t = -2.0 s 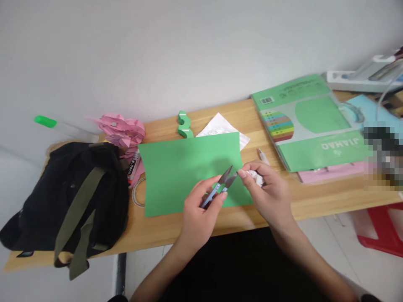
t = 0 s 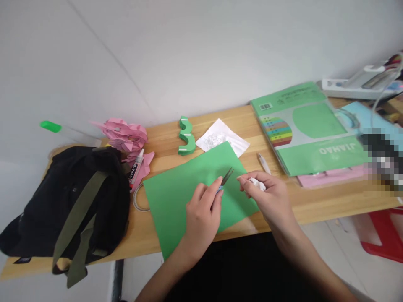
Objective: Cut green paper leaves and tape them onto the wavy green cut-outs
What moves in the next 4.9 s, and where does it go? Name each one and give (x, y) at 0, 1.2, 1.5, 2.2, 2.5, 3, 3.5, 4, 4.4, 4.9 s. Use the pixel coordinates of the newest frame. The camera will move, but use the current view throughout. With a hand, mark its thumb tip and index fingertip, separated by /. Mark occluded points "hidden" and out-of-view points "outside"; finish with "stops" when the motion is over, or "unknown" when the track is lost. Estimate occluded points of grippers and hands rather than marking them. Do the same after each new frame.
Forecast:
blue-handled thread snips: (221, 185) (212, 187) (197, 185) (206, 161) (211, 158) (209, 154) (205, 155) (207, 171) (219, 198) (215, 193)
crumpled white tissue: (257, 185) (248, 179) (265, 126) (250, 104) stops
green paper sheet: (198, 194) (198, 194) (198, 194) (198, 194) (198, 194) (201, 195) (207, 201) (212, 205) (210, 209) (208, 206)
left hand: (218, 191)/(222, 179) (211, 190)/(213, 178) (197, 188)/(197, 177) (202, 164)/(201, 167) (202, 160)/(207, 162) (201, 159)/(205, 159) (207, 161)/(206, 163) (215, 180)/(205, 184) (222, 205)/(214, 206) (207, 158)/(208, 163)
right hand: (239, 180)/(239, 183) (248, 176)/(244, 178) (259, 120)/(265, 131) (250, 108)/(252, 98) (252, 116)/(250, 113) (239, 141)/(238, 143) (238, 161)/(233, 161) (240, 164)/(231, 165) (243, 151)/(242, 150) (241, 141)/(245, 140)

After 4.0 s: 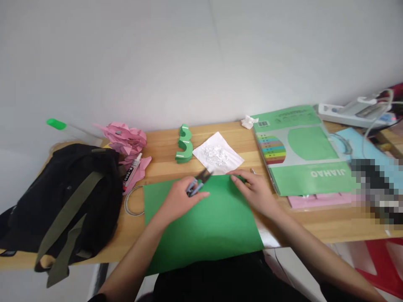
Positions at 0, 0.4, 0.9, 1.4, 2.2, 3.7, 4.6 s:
blue-handled thread snips: (200, 182) (209, 210) (206, 205) stops
flat white tissue with paper scraps: (218, 154) (218, 154) (217, 150) (225, 145) (226, 141) (224, 135) (226, 136)
left hand: (206, 192)/(196, 195) (211, 218)/(203, 218) (202, 169)/(203, 173) (213, 154)/(216, 149) (213, 145)/(216, 140) (218, 140)/(216, 139) (220, 149)/(221, 152)
right hand: (232, 179)/(224, 179) (237, 165)/(236, 164) (237, 155)/(241, 154) (242, 150)/(244, 151) (242, 149)/(233, 147) (233, 148)/(231, 150) (223, 132)/(224, 128)

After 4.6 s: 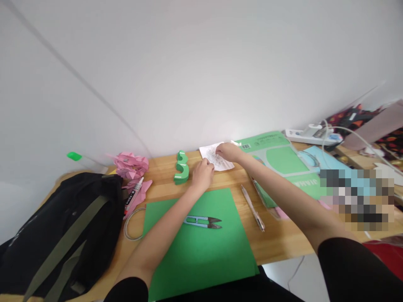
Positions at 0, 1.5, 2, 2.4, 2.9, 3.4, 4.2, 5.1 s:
blue-handled thread snips: (203, 222) (203, 222) (204, 217) (250, 206) (266, 210) (253, 221) (231, 204) (277, 270)
green paper sheet: (196, 237) (196, 237) (194, 235) (193, 245) (158, 232) (165, 192) (175, 201) (179, 206)
left hand: (212, 169)/(214, 172) (180, 245)/(180, 234) (199, 289)/(198, 259) (146, 283)/(154, 275) (94, 248)/(100, 238) (151, 234)/(167, 225) (171, 239)/(178, 233) (207, 232)/(207, 233)
right hand: (214, 155)/(214, 152) (217, 229)/(215, 215) (209, 220)/(207, 216) (245, 203)/(246, 199) (264, 207)/(260, 199) (248, 224)/(249, 212) (226, 202)/(227, 210) outside

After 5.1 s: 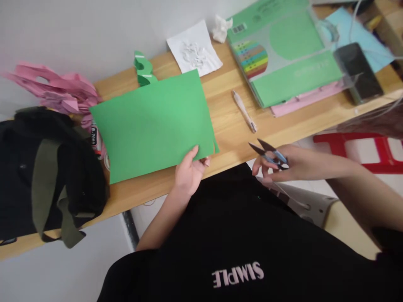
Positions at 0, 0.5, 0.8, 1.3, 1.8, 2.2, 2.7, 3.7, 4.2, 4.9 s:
blue-handled thread snips: (271, 156) (259, 193) (282, 163) (313, 150) (273, 129) (233, 108) (241, 105) (234, 126) stops
green paper sheet: (156, 126) (159, 127) (158, 127) (157, 131) (164, 135) (167, 124) (154, 113) (162, 109) (165, 114) (165, 116)
left hand: (198, 146)/(198, 146) (199, 146)/(199, 151) (200, 146)/(199, 150) (202, 147)/(199, 151) (205, 151)/(205, 149) (212, 136)/(211, 138) (203, 118)/(204, 140) (207, 119)/(209, 142) (210, 125)/(208, 152) (208, 130)/(205, 156)
right hand: (262, 182)/(269, 178) (264, 210)/(270, 205) (269, 183)/(285, 174) (303, 156)/(318, 166) unknown

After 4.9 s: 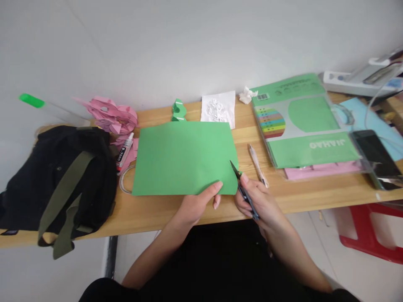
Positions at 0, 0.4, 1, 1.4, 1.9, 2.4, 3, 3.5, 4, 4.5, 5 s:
blue-handled thread snips: (244, 190) (245, 192) (247, 198) (250, 200) (258, 224) (254, 222) stops
green paper sheet: (186, 158) (186, 159) (190, 159) (190, 160) (187, 161) (190, 160) (191, 160) stops
left hand: (220, 182)/(212, 205) (221, 183)/(213, 206) (221, 188)/(208, 202) (218, 194)/(206, 208) (221, 192)/(211, 210) (225, 196)/(215, 208) (226, 198)/(216, 209) stops
right hand: (241, 174)/(247, 206) (242, 175)/(244, 202) (241, 182)/(241, 204) (245, 185)/(241, 209) (249, 205)/(247, 231) (244, 204)/(245, 229) (244, 203)/(244, 228) (245, 203)/(246, 228) stops

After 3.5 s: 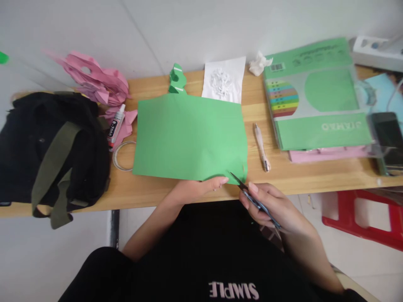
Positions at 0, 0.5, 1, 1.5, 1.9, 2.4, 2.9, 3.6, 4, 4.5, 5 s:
blue-handled thread snips: (254, 200) (254, 200) (254, 200) (254, 202) (253, 200) (254, 199) (253, 197) (252, 196) (250, 196) stops
left hand: (226, 179)/(215, 188) (228, 178)/(216, 188) (228, 179)/(217, 189) (229, 178)/(215, 189) (232, 175)/(218, 187) (232, 174)/(219, 188) (234, 174)/(221, 190) (233, 173)/(222, 191) (233, 172)/(221, 191) (224, 166)/(225, 190) (225, 169)/(224, 192)
right hand: (246, 183)/(245, 207) (246, 183)/(244, 208) (246, 185)/(248, 210) (246, 185)/(247, 209) (247, 183)/(246, 206) (250, 182)/(247, 206) (250, 179)/(244, 203) (247, 177)/(242, 201) (247, 177)/(240, 200) (247, 176)/(239, 199) (245, 174)/(237, 197)

